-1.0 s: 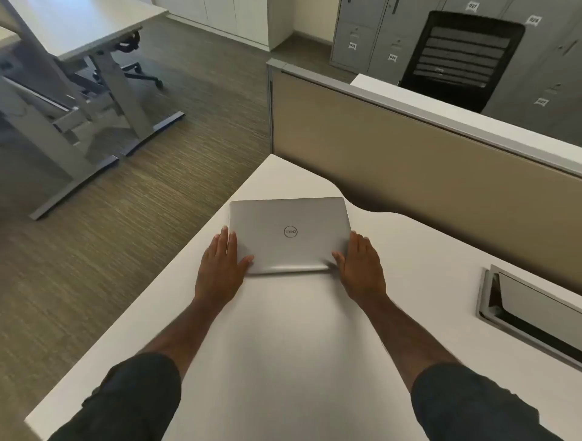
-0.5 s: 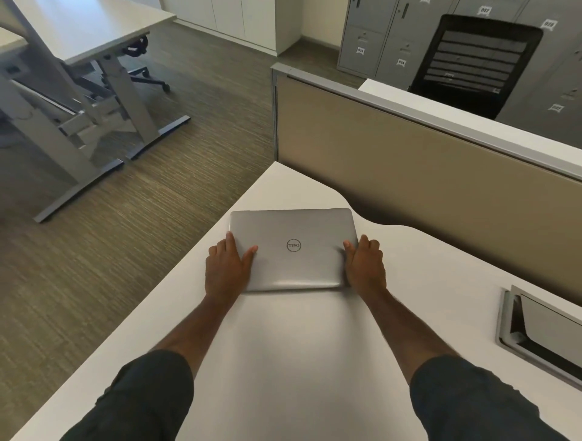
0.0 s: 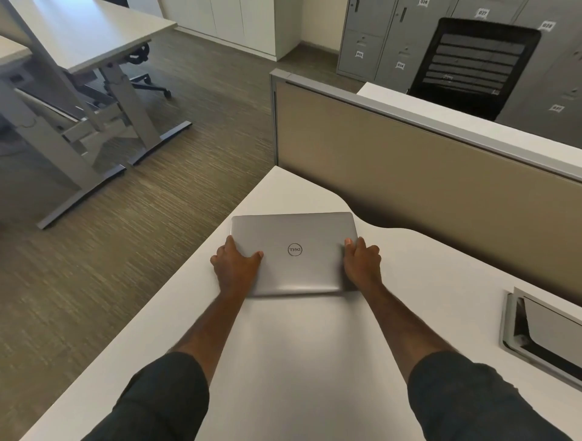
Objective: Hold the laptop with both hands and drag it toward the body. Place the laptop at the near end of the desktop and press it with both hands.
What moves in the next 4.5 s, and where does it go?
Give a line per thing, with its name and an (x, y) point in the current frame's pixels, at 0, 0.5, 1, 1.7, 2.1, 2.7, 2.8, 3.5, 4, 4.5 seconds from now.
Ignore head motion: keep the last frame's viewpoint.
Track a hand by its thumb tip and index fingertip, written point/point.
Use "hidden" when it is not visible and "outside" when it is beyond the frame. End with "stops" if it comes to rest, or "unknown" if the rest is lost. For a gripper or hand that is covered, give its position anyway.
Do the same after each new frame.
silver Dell laptop: (295, 251) (297, 256) (298, 262) (311, 318) (327, 367) outside outside outside outside outside
left hand: (261, 252)/(233, 242) (255, 255)/(226, 236) (248, 262)/(218, 238) (248, 323)/(212, 288) (257, 374)/(218, 332) outside/(227, 395) outside/(231, 407) outside outside outside
right hand: (349, 241)/(358, 246) (347, 249)/(359, 248) (353, 252)/(365, 247) (381, 306)/(394, 296) (402, 356)/(419, 335) (426, 433)/(441, 403) outside/(446, 417) outside outside outside

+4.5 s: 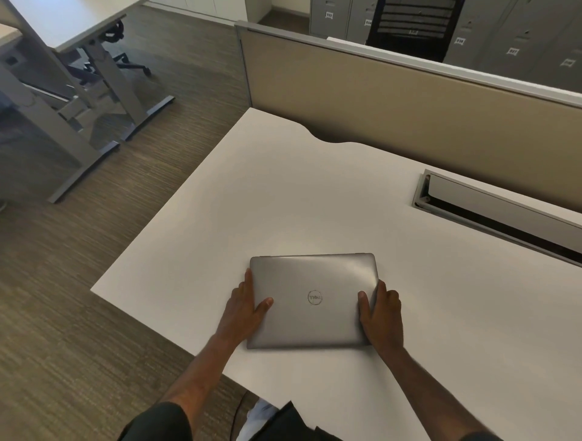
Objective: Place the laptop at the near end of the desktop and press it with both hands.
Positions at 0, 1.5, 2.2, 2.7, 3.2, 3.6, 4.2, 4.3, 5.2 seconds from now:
silver Dell laptop: (315, 299) (316, 298) (314, 299) (319, 300) (330, 297) stops
left hand: (269, 299)/(245, 270) (280, 292)/(250, 278) (285, 301)/(252, 280) (289, 295)/(259, 266) (301, 283)/(279, 250) (306, 280)/(285, 249) (307, 283)/(285, 254) stops
right hand: (362, 297)/(378, 289) (360, 293)/(377, 297) (348, 293)/(375, 299) (356, 301)/(382, 312) (370, 307)/(394, 322) (375, 310)/(399, 322) (376, 314)/(394, 325) stops

